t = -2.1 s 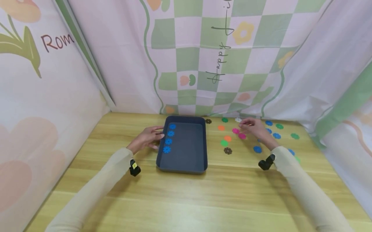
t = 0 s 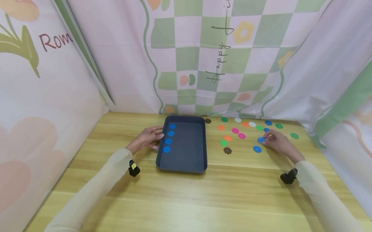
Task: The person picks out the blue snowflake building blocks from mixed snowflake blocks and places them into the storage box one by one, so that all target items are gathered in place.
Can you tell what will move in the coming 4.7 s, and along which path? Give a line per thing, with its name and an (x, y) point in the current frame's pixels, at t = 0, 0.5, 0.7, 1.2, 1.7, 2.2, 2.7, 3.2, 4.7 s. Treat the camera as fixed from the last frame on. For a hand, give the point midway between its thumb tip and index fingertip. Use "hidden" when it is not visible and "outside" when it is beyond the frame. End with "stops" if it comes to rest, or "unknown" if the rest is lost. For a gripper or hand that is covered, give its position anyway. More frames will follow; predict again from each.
blue snowflake block: (262, 140) (260, 136) (255, 133) (233, 130) (206, 136) (186, 143) (170, 155) (167, 158) (166, 159)
right hand: (271, 140) (269, 135) (264, 132) (241, 129) (215, 134) (195, 141) (180, 152) (176, 156) (200, 135)

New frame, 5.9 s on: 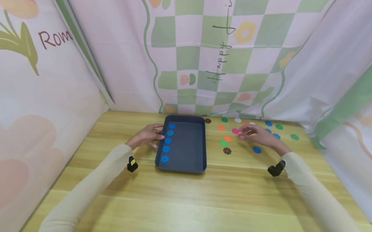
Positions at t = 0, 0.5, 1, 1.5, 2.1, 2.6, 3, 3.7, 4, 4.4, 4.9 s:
blue snowflake block: (257, 150) (257, 150) (257, 149) (257, 149) (257, 147) (250, 140) (235, 132) (203, 124) (192, 125) (185, 127) (181, 127)
right hand: (247, 135) (260, 144) (264, 148) (265, 149) (263, 148) (257, 138) (242, 131) (211, 122) (200, 123) (193, 124) (190, 126)

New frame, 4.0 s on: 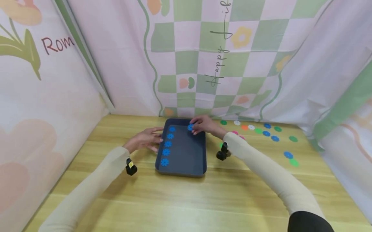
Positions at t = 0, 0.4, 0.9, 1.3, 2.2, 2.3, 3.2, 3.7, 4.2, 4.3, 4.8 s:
blue snowflake block: (191, 128) (184, 129) (180, 129) stops
right hand: (200, 125) (192, 127) (189, 128) (189, 129) (213, 118) (217, 118) (248, 126) (269, 127) (282, 136) (283, 138) (282, 140)

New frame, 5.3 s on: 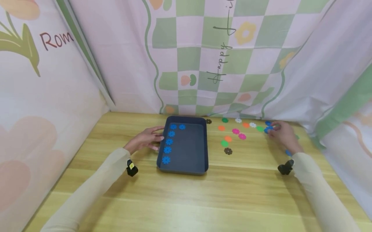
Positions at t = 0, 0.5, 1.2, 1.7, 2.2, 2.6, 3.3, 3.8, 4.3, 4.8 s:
blue snowflake block: (270, 128) (250, 126) (210, 124) (193, 126) (184, 131) (182, 134) stops
right hand: (278, 128) (258, 126) (220, 123) (202, 124) (193, 129) (192, 131) (194, 126) (206, 122) (231, 121) (258, 129)

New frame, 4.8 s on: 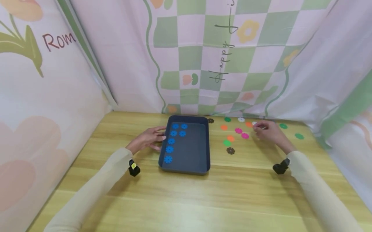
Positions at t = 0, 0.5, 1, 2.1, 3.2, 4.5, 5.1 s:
blue snowflake block: (294, 153) (294, 153) (279, 146) (244, 139) (202, 129) (180, 142) (180, 142)

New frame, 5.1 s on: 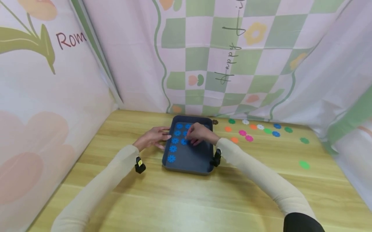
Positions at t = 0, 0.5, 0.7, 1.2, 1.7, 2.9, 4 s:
blue snowflake block: (276, 134) (276, 134) (276, 134) (276, 134) (276, 134) (276, 134) (226, 130)
right hand: (195, 137) (203, 132) (208, 129) (221, 128) (241, 125) (285, 133) (236, 130)

